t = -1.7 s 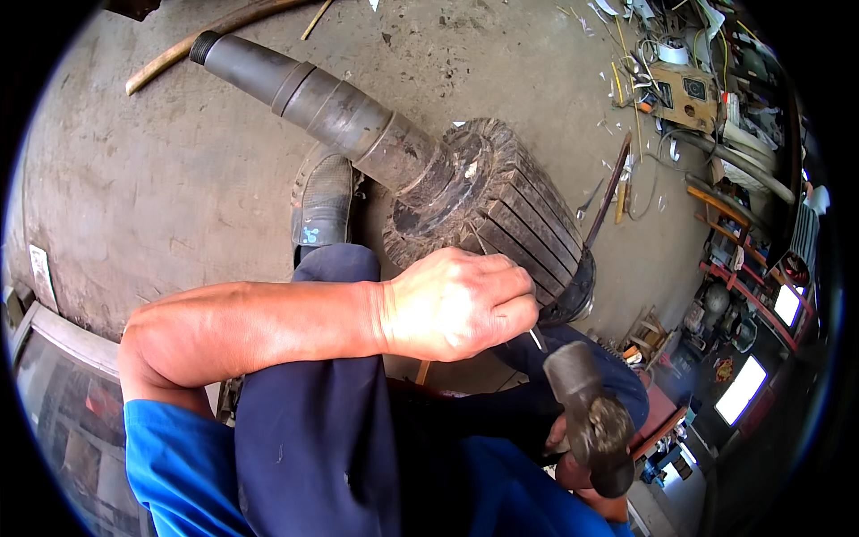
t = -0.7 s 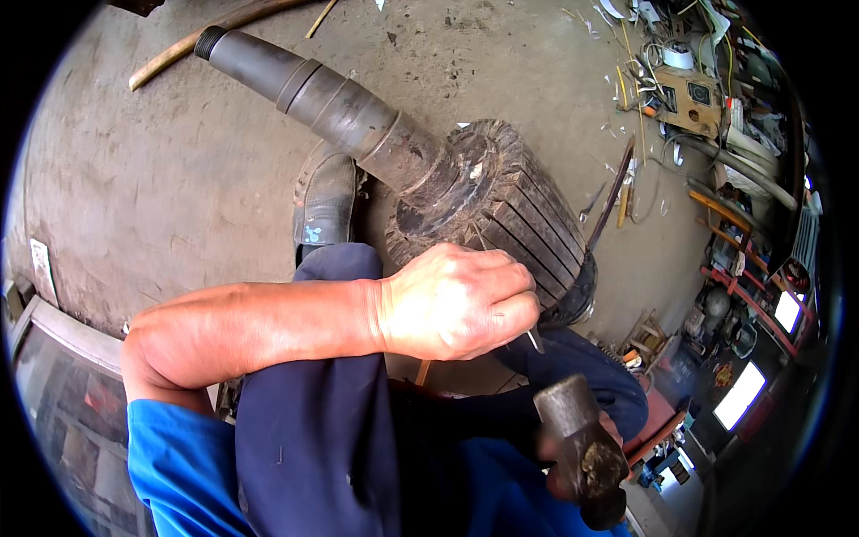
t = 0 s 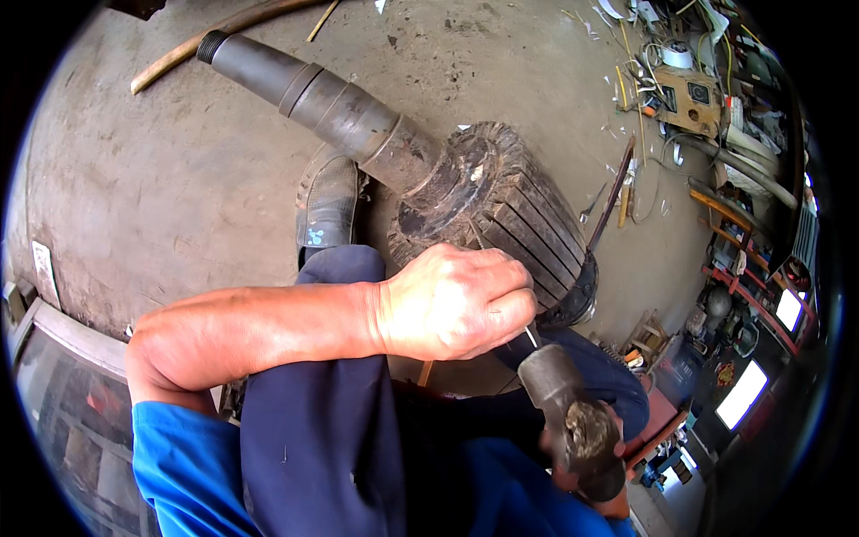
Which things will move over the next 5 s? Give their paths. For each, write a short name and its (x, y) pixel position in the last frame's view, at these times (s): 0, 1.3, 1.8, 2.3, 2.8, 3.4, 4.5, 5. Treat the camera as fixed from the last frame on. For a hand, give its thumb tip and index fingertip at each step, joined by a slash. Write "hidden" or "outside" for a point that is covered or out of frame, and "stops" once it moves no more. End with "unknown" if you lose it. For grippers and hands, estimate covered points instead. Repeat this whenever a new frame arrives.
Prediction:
ball-peen hammer with wooden handle: (577, 427) (570, 377) (572, 387) (556, 468) (520, 485) (520, 461) (597, 427) (598, 402)
flat metal blade: (505, 287) (470, 314) (487, 312) (483, 306) (488, 307) (495, 302) (515, 294) (517, 294)
left hand: (499, 318)/(505, 307) (476, 385)/(505, 360) (476, 381)/(487, 363) (482, 367)/(480, 352) (488, 369)/(484, 352) (506, 369)/(496, 345) (512, 334)/(519, 317) (510, 326)/(515, 307)
right hand: (536, 455)/(544, 431) (572, 394)/(554, 363) (574, 406)/(562, 368) (520, 465)/(532, 442) (501, 463)/(510, 439) (504, 473)/(514, 449) (529, 433)/(549, 417) (565, 436)/(558, 403)

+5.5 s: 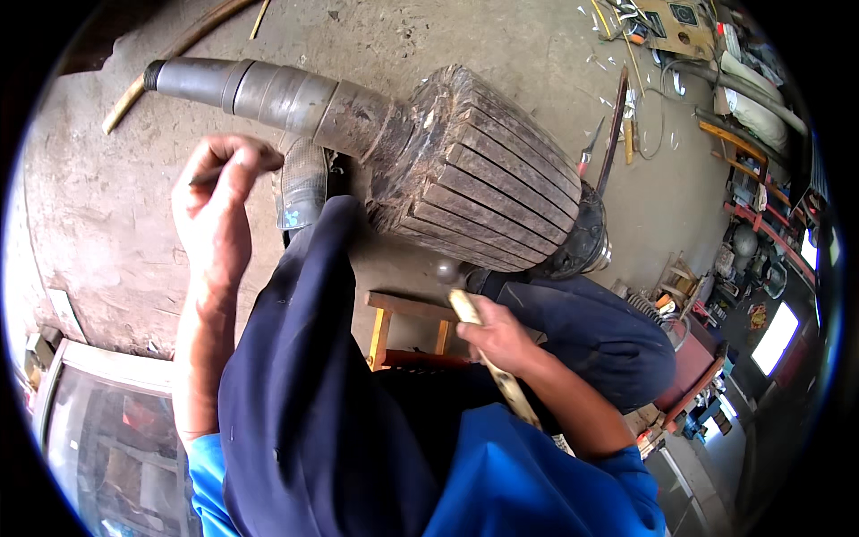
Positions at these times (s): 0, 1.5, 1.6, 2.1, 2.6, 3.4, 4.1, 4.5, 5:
ball-peen hammer with wooden handle: (481, 336) (433, 313) stops
flat metal blade: (231, 170) (690, 328) (690, 317) (636, 279) (629, 282) (612, 278) (608, 266) (603, 273) (533, 179)
left hand: (249, 154)/(260, 153) (595, 433)/(671, 416) (606, 431)/(662, 396) (601, 361)/(614, 328) (593, 369)/(609, 342) unknown
right hand: (457, 328)/(459, 302) (676, 350)/(664, 335) (678, 340)/(664, 324) (627, 311)/(626, 270) (620, 311)/(618, 276) (608, 302)/(598, 271) (599, 298)/(602, 253) (605, 292)/(606, 252) (520, 185)/(515, 180)

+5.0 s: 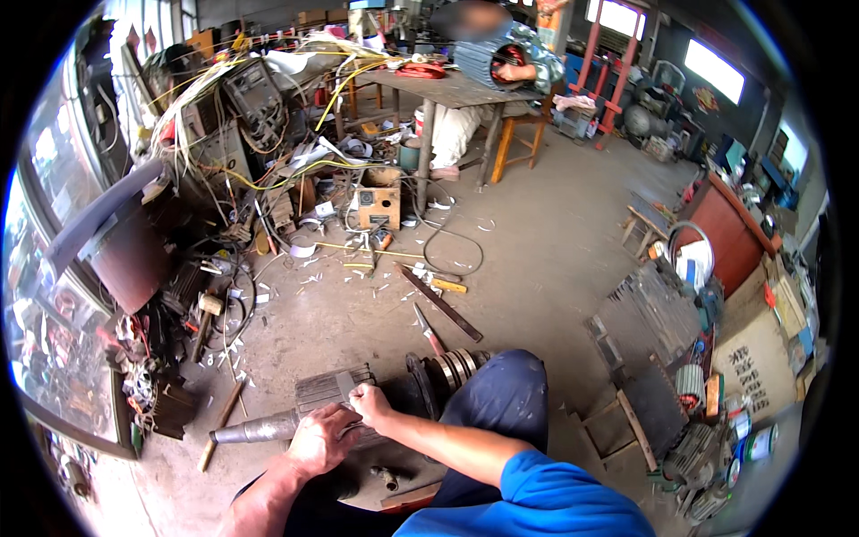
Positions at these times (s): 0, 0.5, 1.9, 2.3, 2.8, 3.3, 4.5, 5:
flat metal blade: (349, 391) (341, 385) (361, 401) (360, 410) (343, 416) (347, 413) (353, 412) (343, 418)
left hand: (355, 437)/(352, 423) (400, 476)/(391, 469) (270, 425)/(264, 418) stops
right hand: (344, 398)/(345, 398) (356, 398)/(362, 398) (372, 400)/(365, 395) (370, 405)/(360, 400) (355, 412)/(349, 408) (360, 410)/(355, 406) (364, 410)/(360, 405) (351, 416)/(350, 413)

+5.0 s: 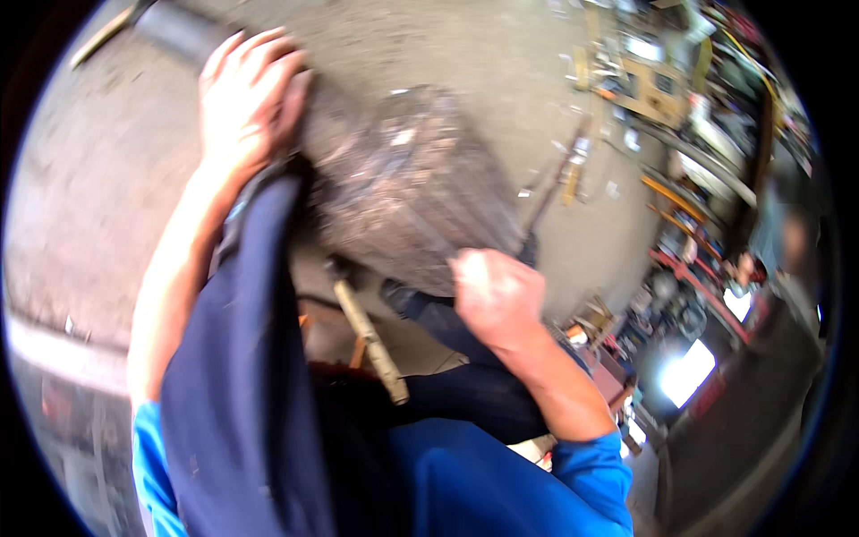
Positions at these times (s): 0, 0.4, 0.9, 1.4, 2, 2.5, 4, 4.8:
flat metal blade: (443, 244) (464, 259) (468, 273) (449, 276) (440, 256) (470, 257) (426, 256) (455, 263)
right hand: (462, 267)/(470, 269) (488, 288)/(494, 278) (474, 299)/(485, 280) (446, 277)/(448, 256) (434, 264)/(439, 246) (467, 260)/(470, 241) (433, 259)/(431, 230) (446, 256)/(442, 229)

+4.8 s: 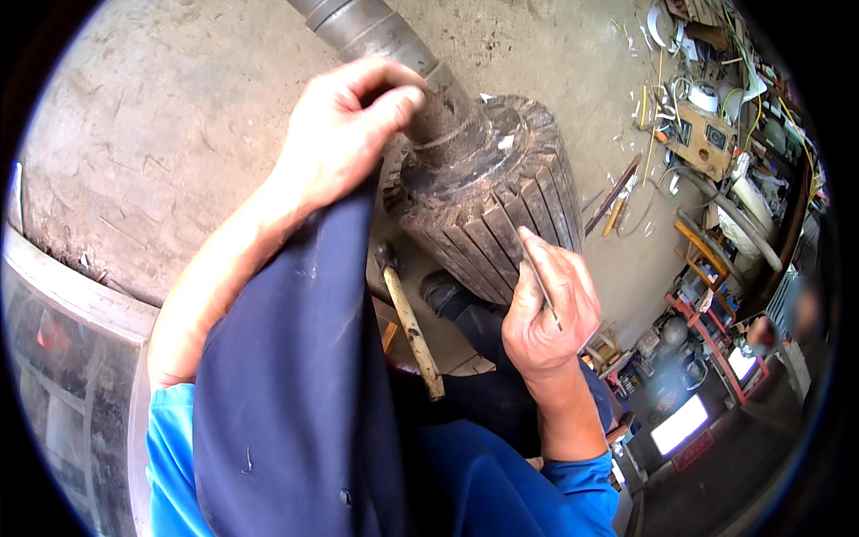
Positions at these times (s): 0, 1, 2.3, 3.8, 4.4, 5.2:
flat metal blade: (536, 273) (517, 262) (573, 279) (520, 281) (538, 263) (518, 285)
left hand: (423, 108)/(425, 98) (429, 251)/(468, 160) (422, 247)/(455, 166) (419, 249)/(446, 169) (422, 242)/(448, 171) (410, 240)/(444, 172)
right hand: (525, 264)/(532, 238) (515, 273)/(524, 239) (561, 288)/(576, 265) (514, 288)/(523, 260) (530, 264)/(530, 233) (509, 276)/(518, 249)

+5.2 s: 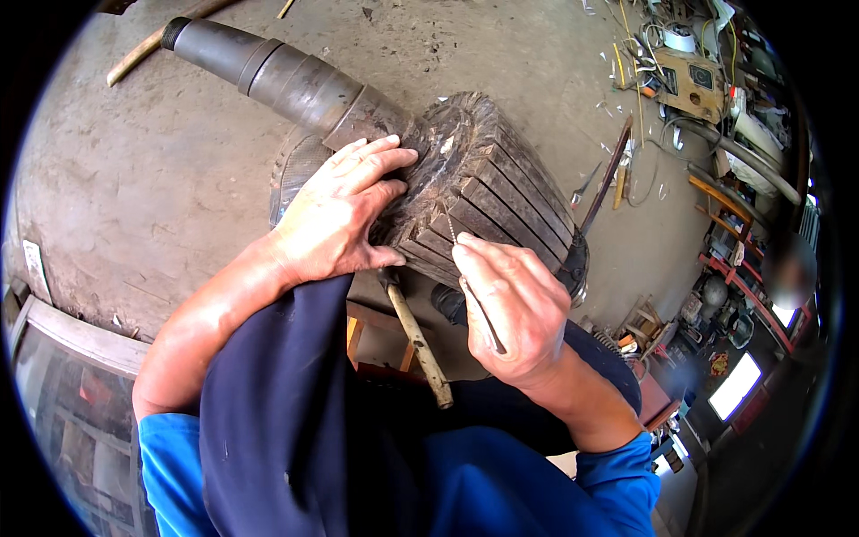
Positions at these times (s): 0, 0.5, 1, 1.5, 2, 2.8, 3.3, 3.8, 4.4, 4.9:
flat metal blade: (474, 285) (486, 271) (512, 261) (471, 275) (507, 255) (465, 289) (480, 257) (489, 263) (502, 283) (497, 265)
right hand: (467, 277)/(463, 249) (479, 268)/(468, 239) (510, 264)/(494, 236) (468, 265)/(457, 237) (501, 261)/(484, 228) (465, 285)/(454, 262) (472, 254)/(456, 223) (475, 261)/(460, 230) (493, 295)/(498, 270) (524, 296)/(529, 278)

